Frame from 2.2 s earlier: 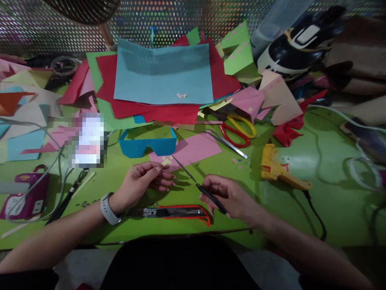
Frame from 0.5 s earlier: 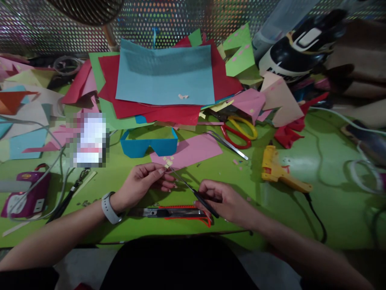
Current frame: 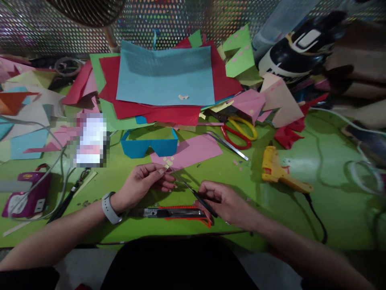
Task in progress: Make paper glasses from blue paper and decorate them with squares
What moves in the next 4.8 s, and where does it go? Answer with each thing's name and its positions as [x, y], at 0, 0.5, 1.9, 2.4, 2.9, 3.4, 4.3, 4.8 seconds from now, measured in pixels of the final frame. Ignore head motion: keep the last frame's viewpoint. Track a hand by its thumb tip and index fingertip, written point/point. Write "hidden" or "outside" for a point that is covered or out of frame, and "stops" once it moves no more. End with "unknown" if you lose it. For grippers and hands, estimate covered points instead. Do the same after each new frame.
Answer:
blue paper glasses: [150, 145] [150, 145] hidden [144, 141] [146, 143] [156, 146] [158, 143] [159, 149]
black scissors: [195, 193] [228, 178] [207, 181] stops
yellow hot glue gun: [277, 171] [277, 171] [277, 171] [277, 171] [272, 165] [304, 169] [187, 165] [167, 174]
right hand: [190, 207]/[202, 203] [215, 184]/[221, 180] [211, 175]/[209, 173] [265, 153]/[258, 150] [280, 178]/[274, 163] [305, 181]/[303, 163] [169, 184]/[175, 177] [155, 192]/[161, 185]

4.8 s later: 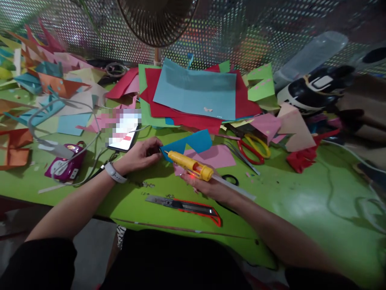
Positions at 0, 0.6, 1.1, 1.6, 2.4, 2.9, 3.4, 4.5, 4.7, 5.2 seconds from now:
blue paper glasses: [186, 143] [185, 145] [185, 145] [184, 146] [184, 147] [184, 146] [185, 143] [183, 134] stops
yellow hot glue gun: [191, 165] [191, 166] [191, 167] [191, 167] [190, 168] [190, 168] [245, 168] [296, 167] stops
left hand: [163, 156]/[162, 152] [160, 156]/[162, 153] [159, 157]/[162, 154] [158, 157]/[161, 154] [158, 157]/[161, 154] [158, 157]/[161, 154] [159, 155]/[159, 150] [159, 145]/[157, 139] stops
right hand: [179, 177]/[182, 175] [178, 179]/[183, 177] [177, 179]/[182, 176] [177, 177]/[184, 177] [177, 179]/[184, 177] [177, 179]/[185, 178] [225, 176]/[232, 170] [246, 185]/[238, 180] [259, 174]/[251, 170] [245, 152]/[243, 151]

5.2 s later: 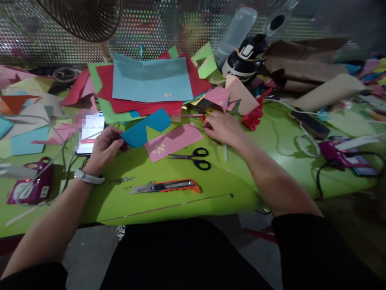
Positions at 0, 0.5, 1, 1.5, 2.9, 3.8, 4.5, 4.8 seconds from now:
metal tweezers: [201, 131] [200, 132] [201, 130] [199, 135] [196, 139] [192, 144] [189, 147] [188, 147]
left hand: [125, 141]/[122, 136] [126, 142]/[123, 137] [126, 142]/[124, 137] [127, 143]/[125, 138] [130, 145]/[128, 139] [131, 146]/[129, 141] stops
right hand: [207, 128]/[206, 127] [195, 129]/[194, 126] [199, 130]/[191, 124] [215, 151]/[189, 126] [188, 138]/[186, 141] [180, 146]/[179, 143] [175, 151]/[174, 147] [175, 152]/[173, 147]

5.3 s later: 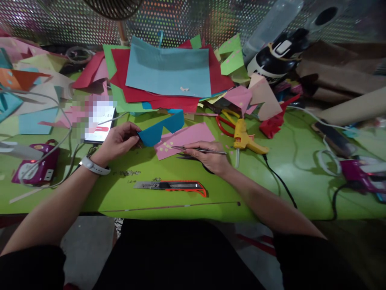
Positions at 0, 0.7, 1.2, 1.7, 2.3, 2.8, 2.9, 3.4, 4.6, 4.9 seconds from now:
metal tweezers: [200, 150] [200, 151] [199, 152] [196, 155] [195, 158] [193, 150] [192, 152] [193, 155] stops
right hand: [184, 151]/[183, 148] [184, 153]/[182, 150] [182, 155]/[180, 151] [181, 157]/[177, 153] [180, 161]/[175, 155] [176, 153]/[174, 148] [175, 155]/[173, 150] [177, 157]/[173, 153] [177, 157]/[173, 155] [176, 158]/[173, 157]

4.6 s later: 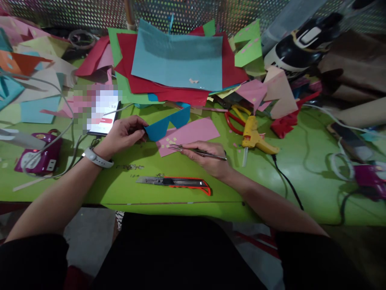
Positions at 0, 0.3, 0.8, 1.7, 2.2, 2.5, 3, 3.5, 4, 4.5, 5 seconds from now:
metal tweezers: [200, 152] [199, 154] [199, 151] [186, 142] [178, 147] [176, 149] [175, 148] [174, 151] stops
tiny yellow paper square: hidden hidden [170, 146] [148, 134] stops
right hand: [182, 153]/[178, 150] [182, 153]/[178, 153] [182, 150]/[179, 150] [164, 139]/[161, 138] [161, 145]/[155, 144] [161, 146]/[156, 144] [160, 146]/[156, 145] [161, 149]/[154, 147] stops

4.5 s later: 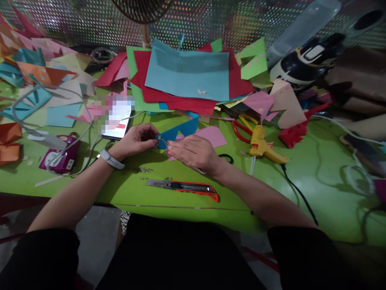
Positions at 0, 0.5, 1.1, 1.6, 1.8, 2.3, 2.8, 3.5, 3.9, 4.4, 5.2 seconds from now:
yellow hot glue gun: [261, 146] [261, 146] [261, 146] [261, 146] [261, 146] [261, 146] [261, 146] [260, 145] [242, 145] [185, 146] [183, 147]
metal tweezers: [183, 156] [186, 156] [234, 152] [230, 166] [229, 165] [211, 149] [216, 169] [207, 175] stops
tiny yellow paper square: [159, 137] [159, 137] [158, 134] [157, 132] stops
left hand: [160, 144]/[159, 137] [161, 142]/[158, 137] [162, 138]/[157, 136] [162, 141]/[156, 132] [161, 140]/[156, 131] [160, 142]/[156, 133] [161, 140]/[156, 131] [160, 142]/[153, 130] stops
right hand: [172, 153]/[165, 153] [173, 154]/[167, 152] [210, 148]/[207, 142] [213, 165]/[208, 158] [210, 165]/[203, 159] [193, 151]/[189, 147] [207, 170]/[194, 168] [264, 156]/[264, 144] [229, 157]/[232, 149] [177, 161]/[183, 153] [175, 162]/[182, 155]

